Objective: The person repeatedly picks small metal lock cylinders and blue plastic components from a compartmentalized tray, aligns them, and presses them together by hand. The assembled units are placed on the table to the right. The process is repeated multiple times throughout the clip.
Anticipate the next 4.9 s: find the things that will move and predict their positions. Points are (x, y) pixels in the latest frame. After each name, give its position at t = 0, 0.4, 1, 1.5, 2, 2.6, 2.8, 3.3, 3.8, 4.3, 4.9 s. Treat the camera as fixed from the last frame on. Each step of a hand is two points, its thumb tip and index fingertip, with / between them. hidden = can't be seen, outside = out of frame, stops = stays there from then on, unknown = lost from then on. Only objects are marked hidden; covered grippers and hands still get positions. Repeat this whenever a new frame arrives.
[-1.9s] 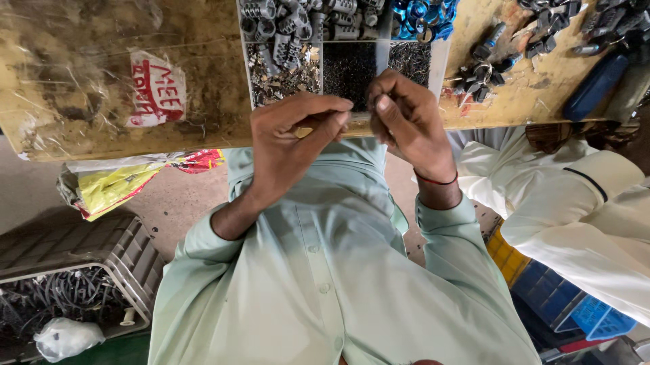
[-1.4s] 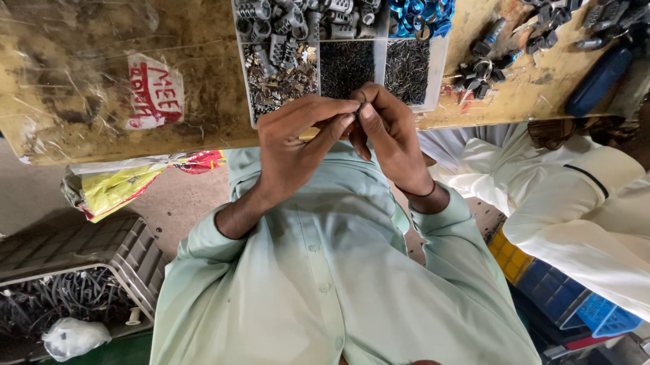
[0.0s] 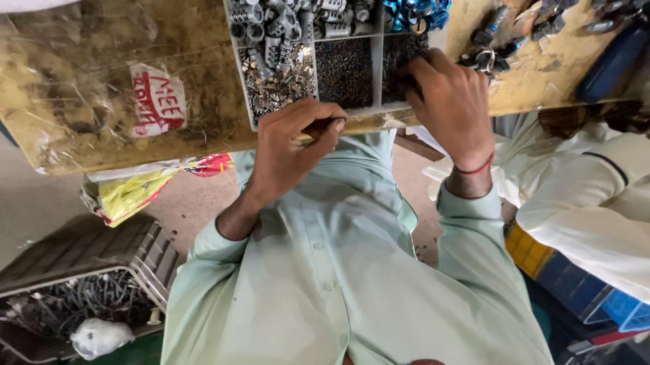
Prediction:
grey metal lock cylinder: hidden hidden hidden hidden hidden hidden hidden (372, 25) (348, 121) (339, 126) (349, 140)
tiny metal lock shutter: (343, 119) (341, 120) (355, 123) (355, 137) (351, 157) (353, 164) (348, 154) (337, 137) (339, 128) hidden hidden
left hand: (339, 124)/(342, 114) (336, 123)/(341, 114) (347, 127)/(348, 119) (345, 138)/(349, 128) (347, 156)/(350, 152) (343, 165)/(348, 156) (339, 158)/(342, 153) (331, 142)/(333, 136) (335, 133)/(331, 131) (333, 128)/(327, 129) (343, 146)/(343, 131)
right hand: (405, 80)/(409, 74) (413, 75)/(415, 65) (389, 127)/(394, 120) (358, 142)/(367, 135) (354, 159)/(359, 149) (354, 165)/(363, 153) (359, 126)/(366, 117) (377, 54)/(392, 32) (353, 120)/(353, 101) (358, 131)/(344, 121) (381, 16)/(387, 4)

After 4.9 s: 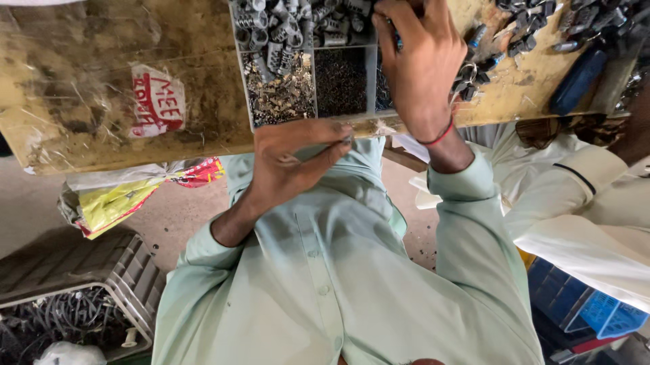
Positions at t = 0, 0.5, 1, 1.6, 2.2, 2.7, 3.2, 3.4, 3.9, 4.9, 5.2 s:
bunch of black-headed keys with lock cylinders: (470, 79) (470, 79) (470, 79) (470, 79) (517, 81) (463, 115) (457, 130) (457, 134) (432, 138) (483, 62) (483, 62)
grey metal lock cylinder: (347, 138) (343, 115) (351, 120) (352, 124) (357, 128) (376, 144) (385, 156) (388, 160) (392, 167) hidden hidden
blue lock cap: hidden (357, 121) (362, 117) (353, 127) (364, 129) (381, 145) (389, 156) (392, 161) (397, 168) hidden hidden
left hand: (342, 144)/(342, 129) (329, 136)/(343, 119) (338, 145)/(338, 135) (350, 136)/(354, 113) (362, 138)/(368, 118) (368, 156)/(385, 128) (370, 174)/(387, 157) (381, 172)/(391, 155) (388, 182)/(392, 162) (293, 113)/(287, 106) (296, 117)/(291, 108)
right hand: (378, 23)/(383, 12) (359, 131)/(360, 109) (375, 120)/(366, 106) (349, 124)/(358, 108) (540, 81)/(530, 79) (406, 148)/(403, 120) (411, 170)/(405, 131) (410, 171)/(409, 132) (402, 172)/(399, 130) (351, 93)/(354, 79) (344, 99)/(352, 87)

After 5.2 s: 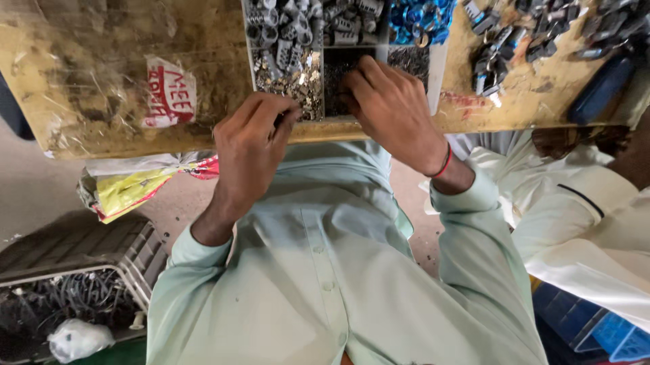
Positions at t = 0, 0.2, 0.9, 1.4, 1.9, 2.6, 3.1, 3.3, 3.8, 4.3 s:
tiny metal lock shutter: hidden (304, 106) (351, 112) (357, 116) (350, 114) (345, 128) (345, 124) (354, 123) (367, 128) (344, 118)
left hand: (296, 114)/(290, 105) (301, 113)/(301, 99) (337, 110)/(338, 102) (349, 118)/(352, 104) (341, 116)/(343, 107) (342, 131)/(341, 123) (341, 127)/(341, 119) (349, 126)/(352, 119) (361, 131)/(363, 126) (338, 119)/(341, 116)
right hand: (346, 99)/(355, 87) (344, 96)/(351, 85) (374, 104)/(362, 114) (369, 108)/(360, 122) (365, 107)/(360, 108) (374, 115)/(376, 103) (420, 84)/(423, 78) (416, 91)/(420, 87) (378, 132)/(379, 127) (433, 80)/(435, 79)

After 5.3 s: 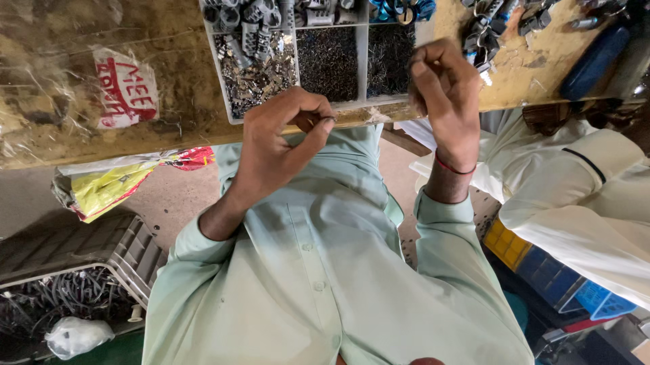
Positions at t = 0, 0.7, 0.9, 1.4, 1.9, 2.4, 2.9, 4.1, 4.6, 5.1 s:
grey metal lock cylinder: hidden hidden hidden hidden hidden (336, 108) (332, 122) (334, 125) (341, 116) (336, 136)
blue lock cap: hidden hidden hidden hidden hidden hidden hidden hidden (357, 110) (342, 135)
tiny metal lock shutter: (331, 119) (348, 128) (348, 127) (329, 135) (320, 135) (313, 132) (324, 127) hidden hidden hidden
left hand: (326, 120)/(325, 113) (339, 133)/(342, 128) (339, 132)/(340, 126) (324, 135)/(323, 132) (316, 137)/(317, 132) (306, 130)/(309, 127) (322, 132)/(312, 130) (330, 132)/(329, 123) (324, 137)/(337, 121) (336, 146)/(341, 110)
right hand: (416, 71)/(412, 74) (358, 131)/(365, 125) (359, 130)/(364, 125) (350, 97)/(358, 83) outside (339, 126)/(334, 95) (340, 119)/(333, 104) outside (366, 122)/(357, 102) (349, 138)/(361, 110)

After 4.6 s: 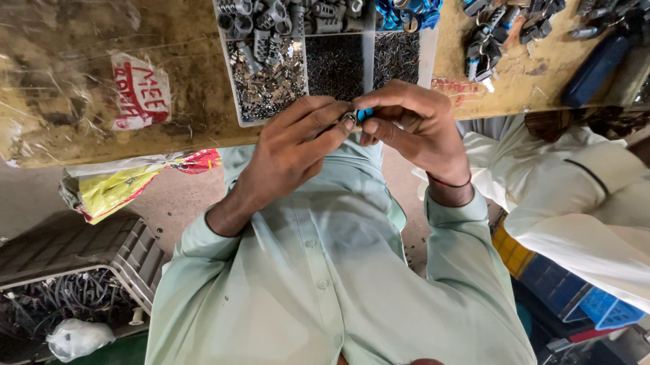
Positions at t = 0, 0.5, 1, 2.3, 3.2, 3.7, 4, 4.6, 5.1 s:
bunch of black-headed keys with lock cylinders: (484, 46) (484, 46) (478, 50) (437, 125) (484, 42) stops
grey metal lock cylinder: (348, 119) (344, 138) (342, 136) (386, 151) hidden hidden hidden hidden hidden
blue lock cap: (364, 114) (349, 137) (349, 136) (392, 152) hidden hidden hidden hidden hidden
left hand: (332, 139)/(345, 123) (343, 148)/(350, 112) (349, 144)/(351, 127) (378, 162)/(393, 135) (270, 101)/(269, 92) (279, 109)/(273, 104) (280, 111)/(277, 102) (338, 108)/(339, 97) (334, 115)/(331, 104)
right hand: (373, 125)/(364, 106) (356, 141)/(368, 114) (514, 8)/(519, 15) (397, 151)/(398, 104) (343, 94)/(337, 70) (347, 99)/(338, 75) (344, 91)/(347, 78) (365, 95)/(356, 100) (353, 108)/(344, 109)

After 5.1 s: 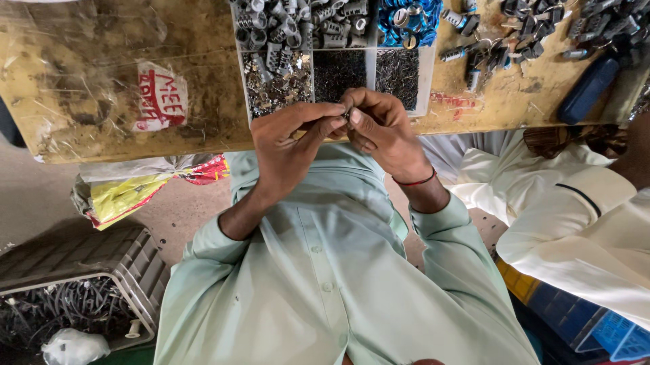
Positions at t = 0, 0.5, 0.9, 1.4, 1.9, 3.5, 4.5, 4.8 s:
tiny metal lock shutter: (345, 115) (345, 117) (347, 132) (344, 129) (358, 132) (342, 135) hidden hidden
left hand: (336, 118)/(334, 107) (335, 120)/(337, 108) (338, 136)/(340, 125) (340, 128)/(342, 121) (353, 135)/(354, 127) (338, 138)/(341, 132) (340, 133)/(334, 131) (339, 138)/(337, 128)
right hand: (355, 112)/(346, 114) (352, 116)/(346, 117) (352, 131)/(357, 110) (404, 91)/(408, 84) (420, 86)/(422, 80) unknown

